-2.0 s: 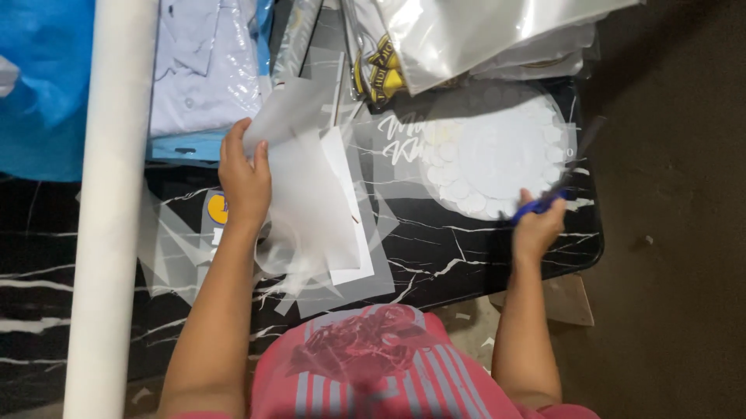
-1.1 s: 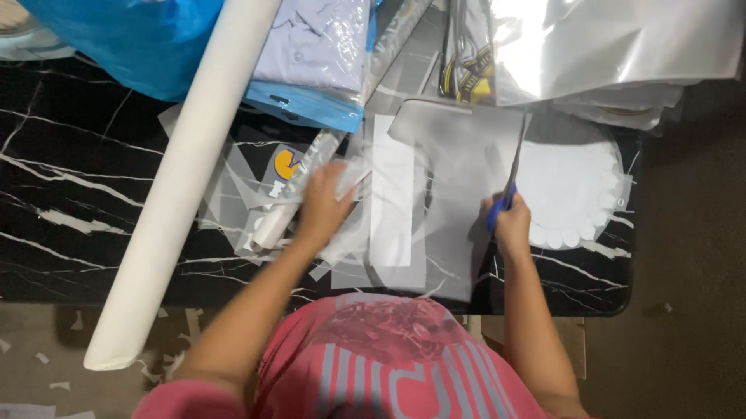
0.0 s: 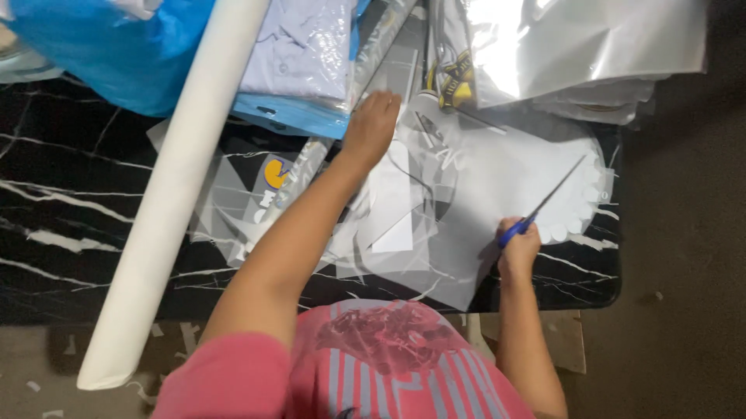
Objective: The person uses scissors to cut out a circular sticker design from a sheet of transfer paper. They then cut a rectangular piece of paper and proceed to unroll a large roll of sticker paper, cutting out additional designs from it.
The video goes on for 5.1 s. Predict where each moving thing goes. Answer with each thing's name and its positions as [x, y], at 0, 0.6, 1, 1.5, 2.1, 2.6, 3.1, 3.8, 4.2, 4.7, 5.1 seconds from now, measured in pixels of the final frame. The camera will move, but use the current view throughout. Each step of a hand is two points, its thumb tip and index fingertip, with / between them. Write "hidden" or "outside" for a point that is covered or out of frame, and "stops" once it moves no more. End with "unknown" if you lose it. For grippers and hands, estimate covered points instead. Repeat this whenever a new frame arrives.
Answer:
blue-handled scissors: [534, 214] [475, 196] [485, 135] [486, 101] [478, 73] [534, 4] [444, 235] [434, 230] [437, 229] [436, 230] [432, 232]
white rectangular BEC transfer strip: [390, 196] [392, 77] [319, 41] [297, 127] [385, 182] [417, 162] [382, 114] [393, 120] stops
large frosted translucent film sheet: [464, 215] [400, 226] [392, 235] stops
bunch of translucent film scraps: [379, 204] [385, 171] [352, 206] stops
left hand: [392, 115]/[397, 99] [356, 31]/[363, 23] [202, 33]/[194, 2] [213, 122]/[213, 105] [282, 157]/[315, 135] [389, 185]/[387, 189] [372, 147]/[364, 148] [382, 148]/[375, 144] [386, 146]/[376, 149] [386, 145]/[377, 143] [386, 149]/[376, 151]
right hand: [503, 221]/[508, 222] [452, 210]/[459, 212] [447, 143]/[464, 124] [492, 122]/[454, 120] [466, 109]/[463, 95] [512, 19]/[516, 17] [456, 257]/[427, 257] [444, 249]/[427, 261] [443, 249]/[430, 261] [437, 250]/[433, 265] [435, 253]/[427, 265]

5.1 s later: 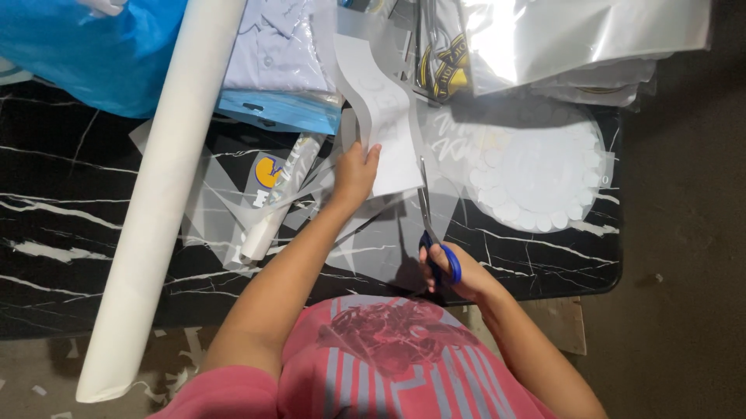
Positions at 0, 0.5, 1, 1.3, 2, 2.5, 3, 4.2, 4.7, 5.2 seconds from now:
blue-handled scissors: [428, 228] [425, 222] [422, 229] [419, 217] [416, 206] [412, 201] [404, 204] [411, 189] [415, 182] [418, 175]
white rectangular BEC transfer strip: [387, 114] [387, 127] [387, 133] [391, 140] [388, 141] [385, 150] [380, 157] [385, 187] [388, 194] [391, 199]
left hand: [379, 146]/[370, 148] [381, 168]/[377, 165] [378, 174]/[372, 171] [380, 182]/[376, 178] [378, 185]/[380, 183] [375, 195]/[380, 192] [369, 205]/[375, 201] [373, 229]/[378, 223] [375, 235]/[373, 230] [376, 240]/[372, 237]
right hand: [432, 249]/[424, 261] [426, 240]/[422, 257] [421, 244]/[419, 262] [420, 230]/[414, 248] [403, 218]/[404, 235] [398, 214]/[401, 228] [393, 215]/[396, 230] [397, 200]/[394, 218] [400, 195]/[395, 212] [406, 188]/[401, 201]

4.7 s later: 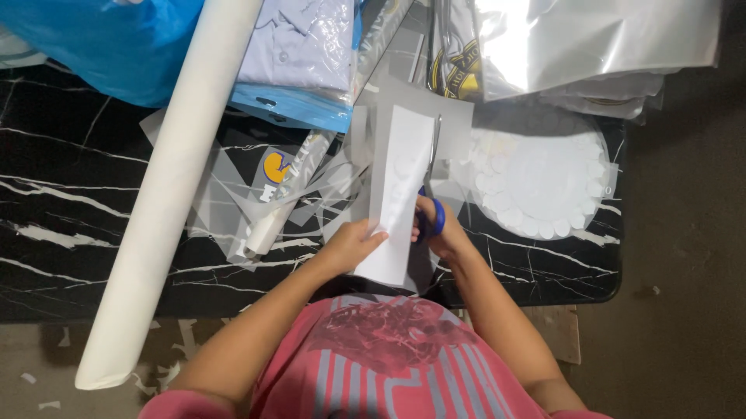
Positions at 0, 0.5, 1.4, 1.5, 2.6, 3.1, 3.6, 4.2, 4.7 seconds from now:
blue-handled scissors: [428, 184] [431, 177] [432, 160] [440, 146] [424, 227] [420, 204] stops
white rectangular BEC transfer strip: [400, 194] [402, 199] [380, 201] [368, 205] [340, 127] [347, 139] [345, 142] [343, 155] [345, 158]
left hand: [384, 235]/[382, 230] [386, 240]/[381, 236] [348, 240]/[353, 232] [333, 239]/[339, 232] [395, 130]/[389, 121] [400, 139]/[399, 127] [399, 141]/[398, 127] [402, 158]/[401, 149] [406, 165]/[404, 155]
right hand: [413, 197]/[406, 213] [419, 190]/[412, 203] [419, 160]/[411, 178] [424, 153]/[424, 160] [420, 259]/[410, 247] [425, 236]/[406, 231] [418, 231]/[408, 236] [424, 223]/[409, 236] [417, 221]/[409, 234]

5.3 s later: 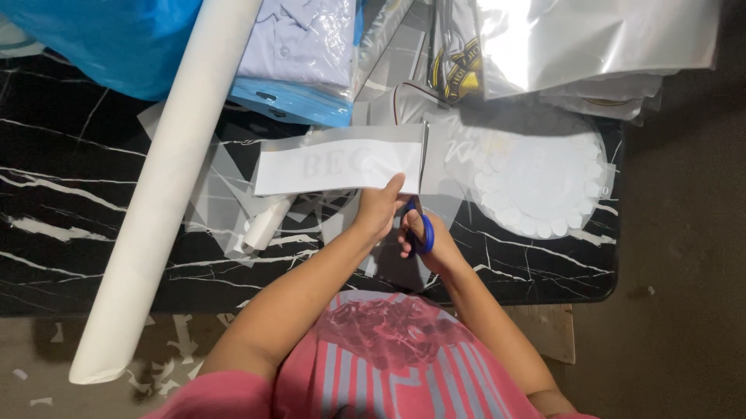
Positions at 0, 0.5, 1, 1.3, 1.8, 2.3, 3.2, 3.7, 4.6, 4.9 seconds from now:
blue-handled scissors: [417, 196] [437, 182] [477, 146] [458, 131] [455, 151] [413, 240] [414, 221] [411, 222] [414, 215] [413, 216]
white rectangular BEC transfer strip: [339, 164] [355, 116] [417, 178] [405, 164] [384, 122] [384, 101] [411, 140] [413, 148] [402, 130] [394, 126]
left hand: [401, 176]/[400, 167] [393, 128]/[392, 120] [396, 215]/[398, 217] [368, 227]/[382, 224] [376, 167]/[381, 173] [387, 158]/[381, 159] [398, 170]/[387, 152] [394, 174]/[387, 157] [398, 186]/[395, 177] [398, 189]/[396, 180]
right hand: [413, 211]/[403, 226] [444, 196]/[422, 210] [480, 156]/[447, 159] [430, 147]/[435, 150] [434, 160]/[429, 170] [416, 264]/[401, 266] [417, 239]/[406, 249] [413, 236]/[404, 254] stops

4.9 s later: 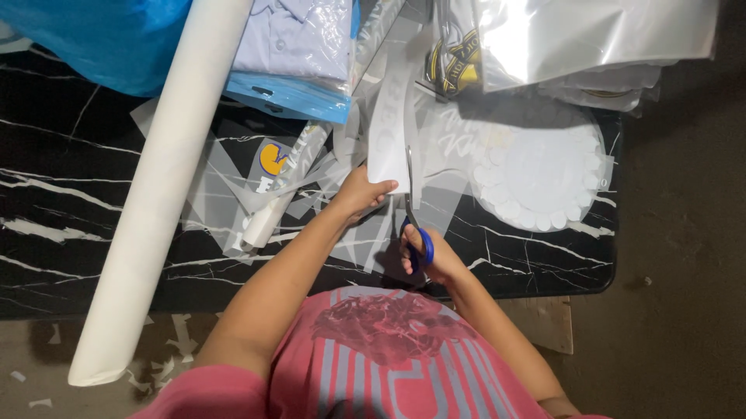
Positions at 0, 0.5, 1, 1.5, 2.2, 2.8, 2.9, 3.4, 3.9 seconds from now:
blue-handled scissors: [410, 212] [414, 207] [417, 202] [414, 202] [426, 186] [433, 172] [432, 172] [436, 163] [438, 155]
white rectangular BEC transfer strip: [389, 122] [395, 116] [401, 126] [396, 128] [406, 146] [412, 146] [414, 145] [413, 150] [411, 154]
left hand: [395, 185]/[393, 177] [400, 195]/[394, 194] [400, 206]/[398, 201] [397, 208]/[394, 204] [402, 225]/[401, 220] [403, 229]/[401, 227] [404, 229]/[403, 226] [401, 235]/[399, 232] [398, 240]/[398, 237]
right hand: [409, 227]/[404, 245] [411, 218]/[404, 237] [418, 210]/[405, 228] [407, 211]/[398, 230] [423, 190]/[401, 204] [434, 177]/[406, 191] [431, 177]/[407, 193] [434, 167]/[410, 189] [438, 158]/[410, 176]

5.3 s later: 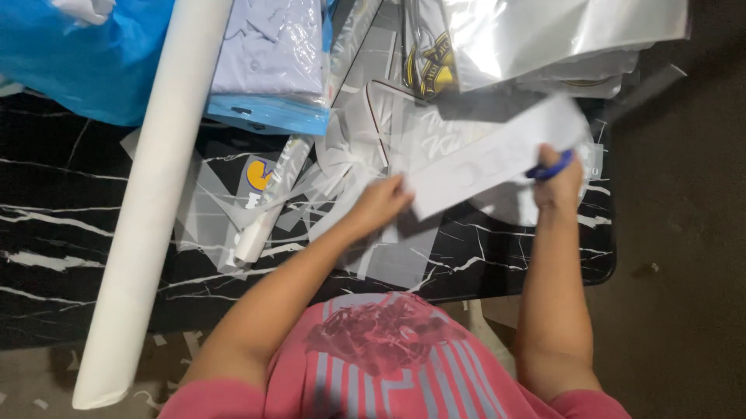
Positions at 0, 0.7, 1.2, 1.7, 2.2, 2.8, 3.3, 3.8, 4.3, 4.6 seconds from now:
blue-handled scissors: [577, 144] [477, 212] [424, 175] [362, 151] [378, 121] [111, 145] [48, 177] [254, 158] [276, 214] [316, 196]
white rectangular BEC transfer strip: [495, 157] [517, 176] stops
large frosted translucent film sheet: [387, 230] [387, 230] [392, 175] [351, 104] [339, 84] outside [23, 140] [55, 185] stops
bunch of translucent film scraps: [356, 157] [371, 158] [358, 180] [326, 192] [303, 191] [6, 264] [22, 231] [35, 241] stops
left hand: [410, 194]/[407, 182] [382, 181]/[375, 148] [370, 218]/[336, 166] [352, 212]/[337, 193] [288, 186]/[293, 152] outside [82, 247]/[37, 210] [99, 234]/[81, 222] [112, 208]/[111, 208] [275, 210]/[256, 181]
right hand: [542, 145]/[550, 136] [456, 226]/[461, 224] [401, 188]/[407, 187] [346, 174]/[351, 164] [361, 143]/[363, 137] [114, 193]/[110, 169] [73, 207]/[87, 185] [239, 197]/[255, 184] [293, 236]/[289, 216] [302, 228]/[304, 208]

